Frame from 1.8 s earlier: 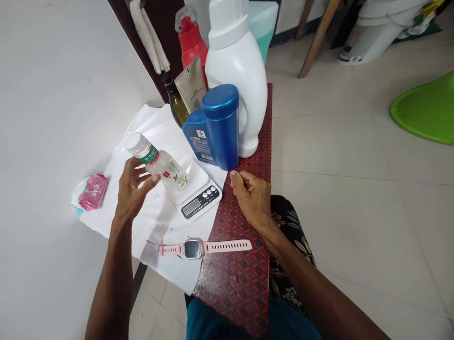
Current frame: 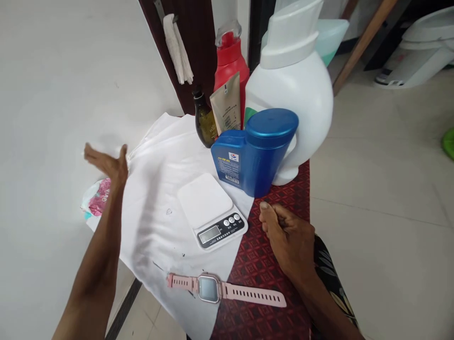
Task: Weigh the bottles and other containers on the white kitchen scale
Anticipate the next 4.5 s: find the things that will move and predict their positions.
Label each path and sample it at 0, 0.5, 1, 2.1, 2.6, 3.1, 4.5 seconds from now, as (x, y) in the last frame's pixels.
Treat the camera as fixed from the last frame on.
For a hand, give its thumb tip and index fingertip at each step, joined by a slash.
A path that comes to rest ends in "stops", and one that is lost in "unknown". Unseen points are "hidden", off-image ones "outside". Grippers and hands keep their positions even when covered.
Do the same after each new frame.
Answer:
dark olive pump bottle: (205, 122) (205, 118) hidden (186, 186) (176, 188) hidden (105, 179)
left hand: (131, 143)/(98, 140) (213, 123)/(204, 110) unknown

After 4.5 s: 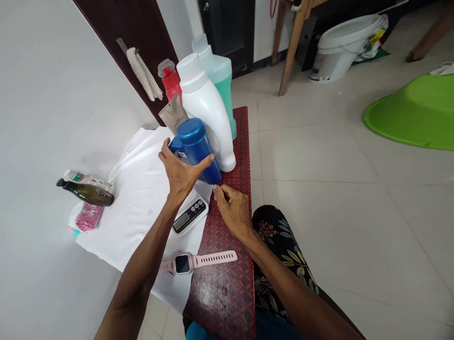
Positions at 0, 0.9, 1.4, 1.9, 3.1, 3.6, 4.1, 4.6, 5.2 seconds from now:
blue shampoo bottle: (195, 151) (151, 175) (151, 173) hidden (80, 215) (76, 214) stops
beige squeeze tube: (174, 115) (174, 115) (174, 115) (174, 115) (174, 115) (174, 115) (180, 124) (137, 143) (139, 169)
left hand: (212, 157)/(170, 136) (168, 181)/(127, 168) (158, 180)/(128, 165) unknown

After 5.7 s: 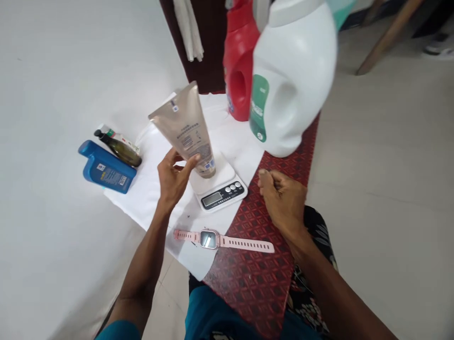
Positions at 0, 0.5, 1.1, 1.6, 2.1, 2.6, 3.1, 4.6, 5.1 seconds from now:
beige squeeze tube: (187, 130) (124, 146) (116, 141) stops
red detergent bottle: (240, 61) (240, 61) (240, 61) (237, 43) (232, 54) (237, 55) (193, 75) (184, 131) (162, 118)
left hand: (199, 155)/(190, 151) (132, 155)/(129, 161) (137, 144)/(115, 146) (246, 69)/(228, 60) (243, 72)/(230, 63) (247, 60)/(232, 84) (189, 73)/(179, 101) (164, 153)/(164, 157) (159, 132)/(151, 147)
right hand: (261, 170)/(259, 189) (260, 170)/(259, 189) (263, 168)/(266, 189) (265, 166)/(271, 189) (268, 165)/(274, 188) (268, 165)/(274, 188) (265, 166)/(270, 187) (261, 168)/(264, 190) (259, 169)/(260, 190)

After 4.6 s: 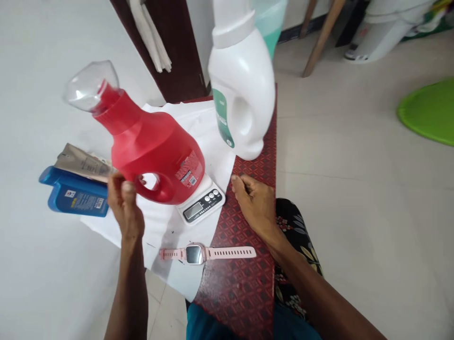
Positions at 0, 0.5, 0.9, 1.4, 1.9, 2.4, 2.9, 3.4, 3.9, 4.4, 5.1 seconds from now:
red detergent bottle: (152, 151) (129, 142) (107, 140) (104, 135) stops
large white detergent jug: (242, 83) (242, 83) (242, 83) (242, 83) (243, 72) (217, 92) (145, 121) (146, 145) (149, 141) (147, 141) (79, 193)
left hand: (132, 179)/(137, 179) (129, 153)/(123, 169) (114, 144)/(111, 152) unknown
right hand: (234, 176)/(240, 196) (232, 177)/(237, 196) (234, 174)/(243, 195) (235, 173)/(244, 194) (235, 175)/(231, 190) (235, 173)/(235, 191) (235, 174)/(241, 194) (235, 174)/(241, 194) (234, 174)/(238, 194) (234, 175)/(236, 194) (231, 177)/(232, 193)

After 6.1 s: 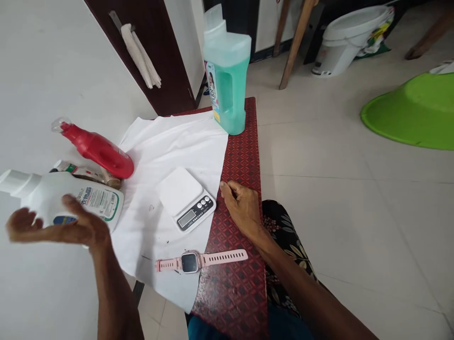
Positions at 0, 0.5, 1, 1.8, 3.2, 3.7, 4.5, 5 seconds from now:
translucent bottle of green liquid: (227, 76) (227, 76) (228, 74) (145, 141) (136, 159) (130, 150) (128, 126) (123, 132)
left hand: (86, 191)/(51, 192) (261, 95)/(230, 91) (235, 59)/(231, 84) (137, 144)/(127, 174) (79, 208)/(93, 198) (105, 147)/(114, 175) (113, 123)/(122, 133) (135, 162)/(100, 155)

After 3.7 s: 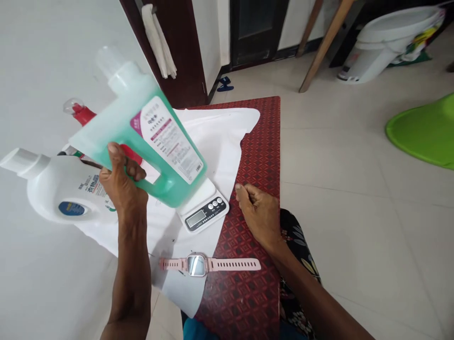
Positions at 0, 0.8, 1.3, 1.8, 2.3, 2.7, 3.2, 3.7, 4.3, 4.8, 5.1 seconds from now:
large white detergent jug: (67, 189) (67, 189) (67, 189) (76, 190) (74, 203) (86, 181) (147, 160) (152, 153) (152, 153) (153, 157) (155, 138)
translucent bottle of green liquid: (143, 140) (137, 113) (132, 119) stops
left hand: (117, 133)/(122, 166) (121, 109)/(130, 120) (143, 153)/(106, 142) (65, 190)/(52, 203) (68, 212)/(65, 224) (63, 217)/(70, 236) (139, 174)/(127, 192) unknown
right hand: (237, 185)/(243, 205) (238, 184)/(243, 206) (235, 186)/(237, 203) (234, 187)/(236, 203) (235, 187)/(237, 204) (237, 186)/(239, 204) (239, 184)/(243, 202) (238, 186)/(240, 205) (237, 186)/(240, 205) (238, 185)/(241, 203) (236, 184)/(234, 200)

